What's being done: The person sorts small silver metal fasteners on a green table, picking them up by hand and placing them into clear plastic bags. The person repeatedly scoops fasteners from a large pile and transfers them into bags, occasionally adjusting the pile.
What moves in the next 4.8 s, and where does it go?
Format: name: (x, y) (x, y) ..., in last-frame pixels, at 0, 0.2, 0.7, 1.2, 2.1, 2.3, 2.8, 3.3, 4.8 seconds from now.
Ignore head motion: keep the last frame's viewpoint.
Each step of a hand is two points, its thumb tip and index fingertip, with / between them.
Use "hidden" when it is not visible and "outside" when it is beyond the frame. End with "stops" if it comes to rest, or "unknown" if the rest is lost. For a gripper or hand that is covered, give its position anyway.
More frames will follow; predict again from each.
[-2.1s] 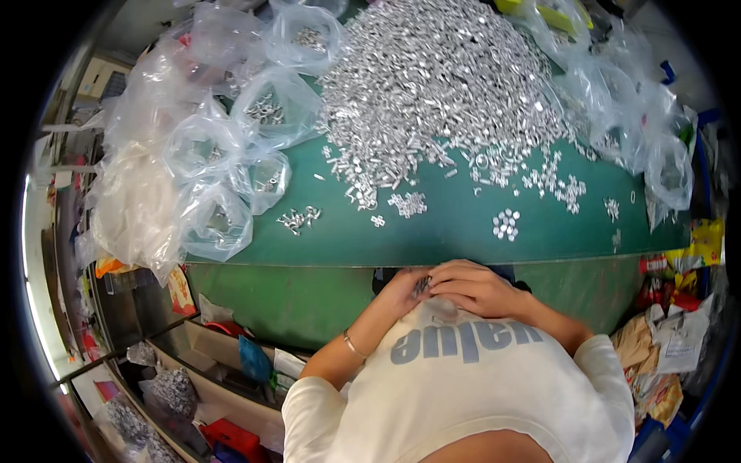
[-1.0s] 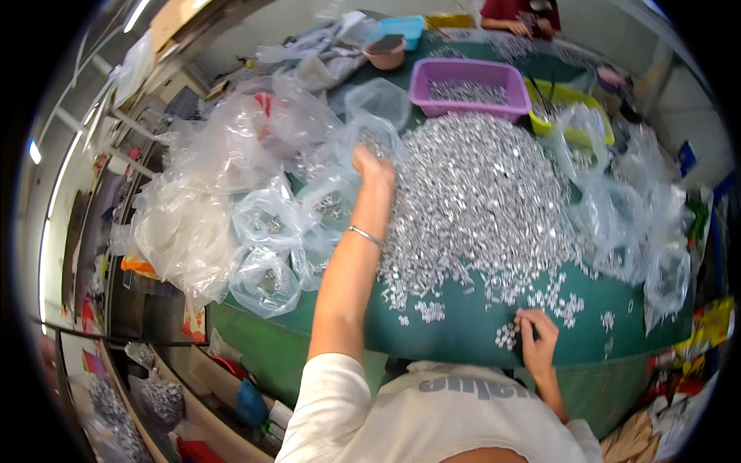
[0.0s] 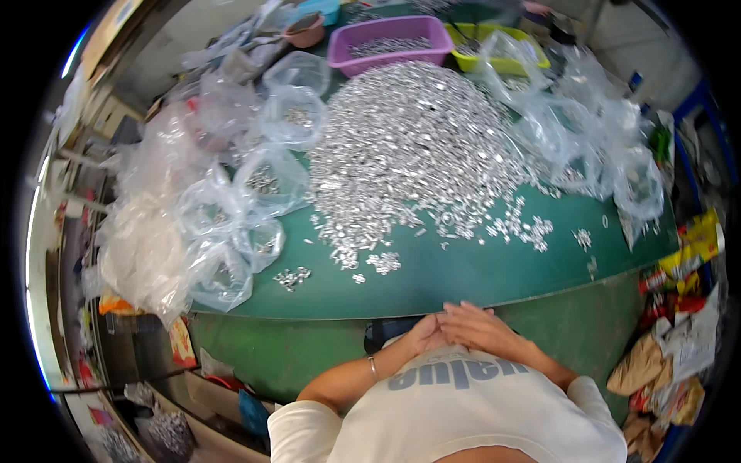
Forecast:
bunch of round silver metal pieces: (454, 311) (448, 324) (375, 256) (352, 184) (313, 264) (312, 278) (255, 309) (197, 263) hidden
left hand: (451, 304)/(472, 309) (448, 308)/(460, 313) (369, 247)/(382, 238) (344, 184)/(354, 176) (305, 255)/(315, 241) (306, 262)/(312, 249) (254, 297)/(257, 284) (194, 258)/(202, 250) (271, 258)/(266, 236)
right hand: (459, 342)/(446, 325) (465, 331)/(457, 324) (511, 270)/(505, 266) (521, 267)/(515, 262) (524, 255)/(519, 248) (526, 247)/(522, 242) (502, 253)/(511, 237) (505, 257)/(511, 242) (485, 249)/(484, 232)

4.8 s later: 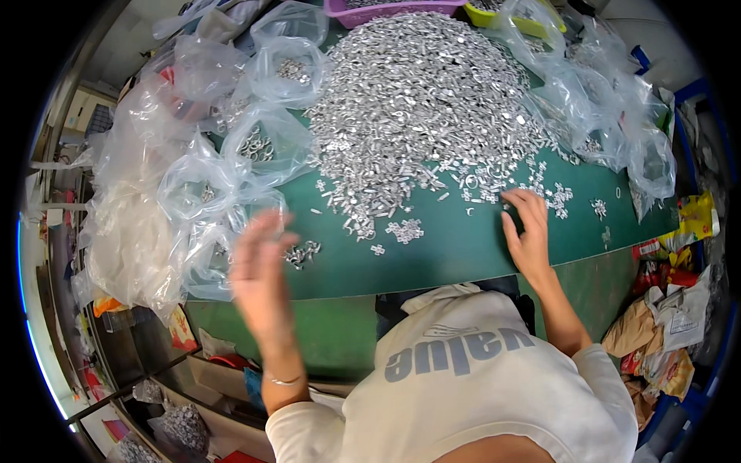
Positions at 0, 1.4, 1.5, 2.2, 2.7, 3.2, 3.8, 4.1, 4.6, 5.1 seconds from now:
bunch of oblong silver metal pieces: hidden (474, 238) (474, 238) hidden hidden (483, 255) (483, 255) (480, 253) (489, 259) (480, 254)
left hand: (277, 243)/(268, 216) (470, 252)/(474, 228) (472, 252)/(476, 230) (469, 259)/(480, 249) (480, 265)/(489, 249) (483, 229)/(487, 214) (479, 251)/(482, 242) (481, 269)/(490, 253) (485, 269)/(493, 247) (481, 274)/(493, 253)
right hand: (506, 215)/(506, 196) (491, 239)/(486, 215) (491, 242)/(485, 217) (489, 226)/(485, 204) (515, 251)/(517, 224) (520, 224)/(524, 200) (515, 201)/(509, 192) (512, 211)/(515, 203) (503, 254)/(503, 245) (517, 228)/(527, 200)

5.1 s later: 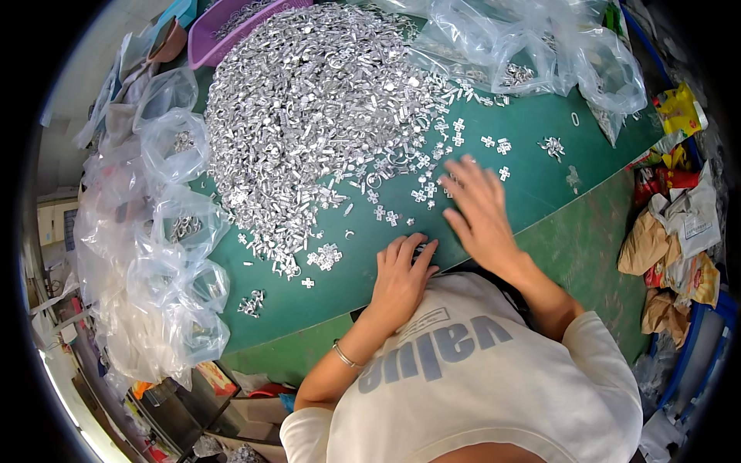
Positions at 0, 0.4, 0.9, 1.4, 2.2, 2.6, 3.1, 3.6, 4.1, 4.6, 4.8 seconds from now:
bunch of oblong silver metal pieces: (419, 249) hidden hidden hidden (384, 261) (384, 261) (384, 261) (384, 261) (384, 260) (385, 262) (395, 260)
bunch of cross-shaped silver metal pieces: (457, 171) (444, 185) stops
left hand: (430, 267)/(434, 243) (431, 264)/(438, 243) (440, 262)/(447, 239) (444, 264)/(445, 241) (374, 249)/(360, 230) (336, 211)/(326, 201) (332, 214)/(325, 210) (338, 212)/(330, 207) (372, 241)/(371, 233) (372, 267)/(377, 245) (384, 257)/(388, 233)
right hand: (454, 207)/(455, 171) (497, 177)/(496, 147) (489, 198)/(491, 195) (457, 205)/(449, 197) (389, 236)/(383, 227) (365, 194)/(359, 187) (366, 196)/(362, 190) (366, 206)/(363, 197) (367, 182)/(370, 175) (383, 226)/(382, 218) (380, 196)/(379, 182)

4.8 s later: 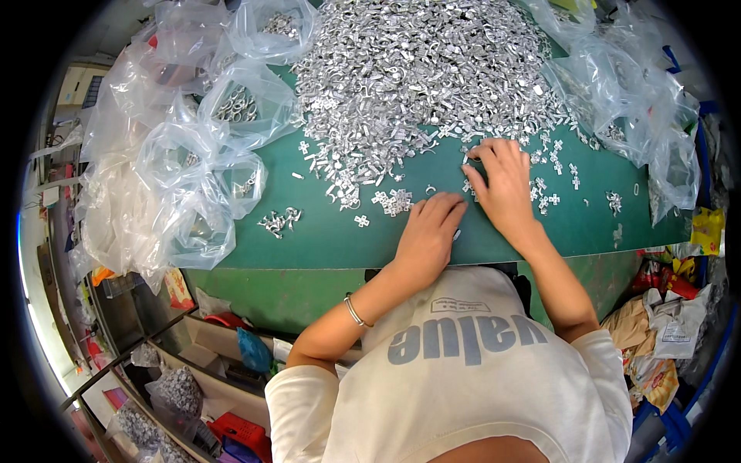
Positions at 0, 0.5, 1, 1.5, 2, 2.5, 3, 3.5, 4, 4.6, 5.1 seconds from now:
bunch of oblong silver metal pieces: (456, 234) (451, 230) (450, 230) (457, 229) (454, 227) (452, 225) (429, 259) (410, 286) (334, 214) (344, 196) (517, 196)
left hand: (446, 227)/(462, 207) (435, 226)/(448, 211) (438, 220)/(445, 197) (461, 248)/(469, 227) (464, 199)/(468, 175) (453, 247)/(461, 228) (422, 252)/(451, 257) (420, 262)/(429, 280) (323, 201)/(340, 179) (322, 175)/(357, 155) (517, 212)/(530, 185)
right hand: (468, 169)/(475, 157) (471, 169)/(473, 161) (475, 189)/(479, 182) (484, 206)/(483, 193) (498, 208)/(502, 196) (502, 212)/(503, 197) (442, 262)/(429, 238) (462, 247)/(449, 243) (478, 222)/(468, 219) (481, 204)/(464, 188) (523, 168)/(514, 164)

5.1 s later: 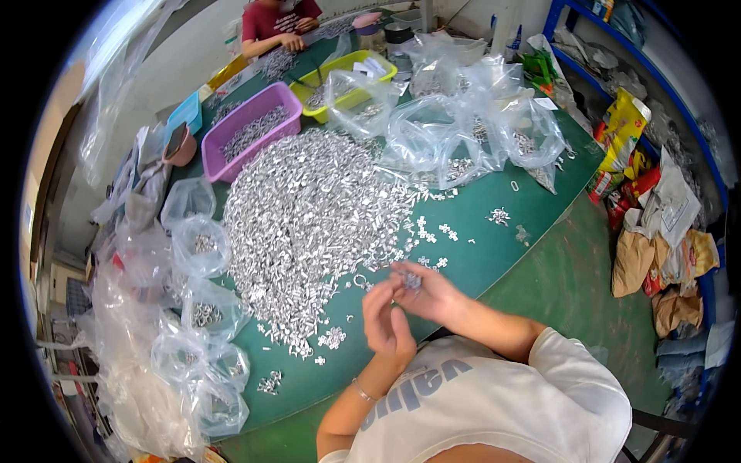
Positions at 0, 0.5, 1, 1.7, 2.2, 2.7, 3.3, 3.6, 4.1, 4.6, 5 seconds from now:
bunch of cross-shaped silver metal pieces: (426, 245) (426, 245) (426, 245) (422, 273) (423, 276) (433, 275) (433, 296) (433, 298) (444, 283) (431, 297) (430, 302)
left hand: (388, 305)/(385, 284) (357, 323)/(356, 311) (390, 307)/(386, 293) (400, 289)/(397, 278) (415, 291)/(411, 273) (427, 296)/(430, 282) (430, 292)/(432, 272) (408, 270)/(410, 257) (441, 302)/(441, 281) (417, 304)/(416, 288) (415, 312)/(415, 299)
right hand: (406, 259)/(397, 261) (544, 118)/(536, 124) (443, 266)/(431, 251) (448, 265)/(442, 253) (451, 268)/(447, 257) (450, 273)/(449, 264) (453, 283)/(445, 257) (453, 302)/(442, 273) (462, 285)/(452, 265) (452, 306)/(439, 287) (445, 312)/(434, 293)

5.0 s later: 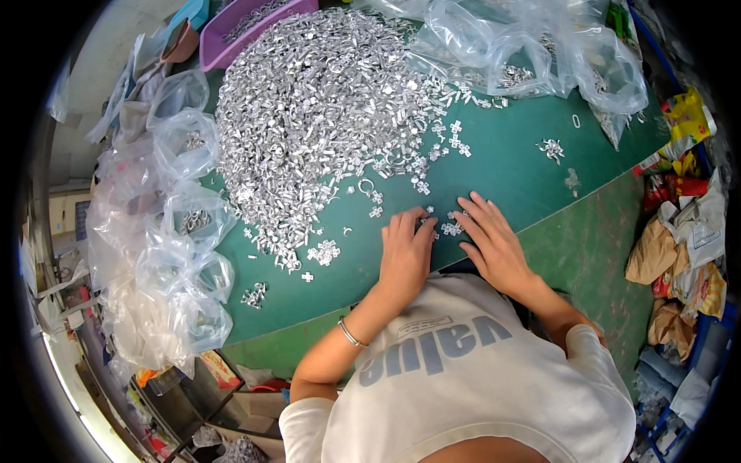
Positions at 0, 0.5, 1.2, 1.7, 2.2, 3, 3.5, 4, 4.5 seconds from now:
bunch of cross-shaped silver metal pieces: (450, 227) (441, 238) (432, 237) (460, 222) (444, 228) (442, 223) (440, 220) (437, 223) (432, 229)
left hand: (431, 235)/(434, 220) (427, 247)/(429, 227) (453, 270)/(463, 252) (451, 261)/(466, 240) (447, 245)/(453, 226) (441, 228)/(461, 197) (444, 247)/(452, 223) (445, 246)/(450, 226) (437, 251)/(443, 233)
right hand: (465, 244)/(458, 217) (455, 247)/(448, 226) (419, 223)/(415, 215) (486, 180)/(487, 175) (468, 193)/(460, 160) (479, 238)/(471, 217) (501, 222)/(502, 183) (471, 158)/(474, 120) (455, 212)/(444, 174)

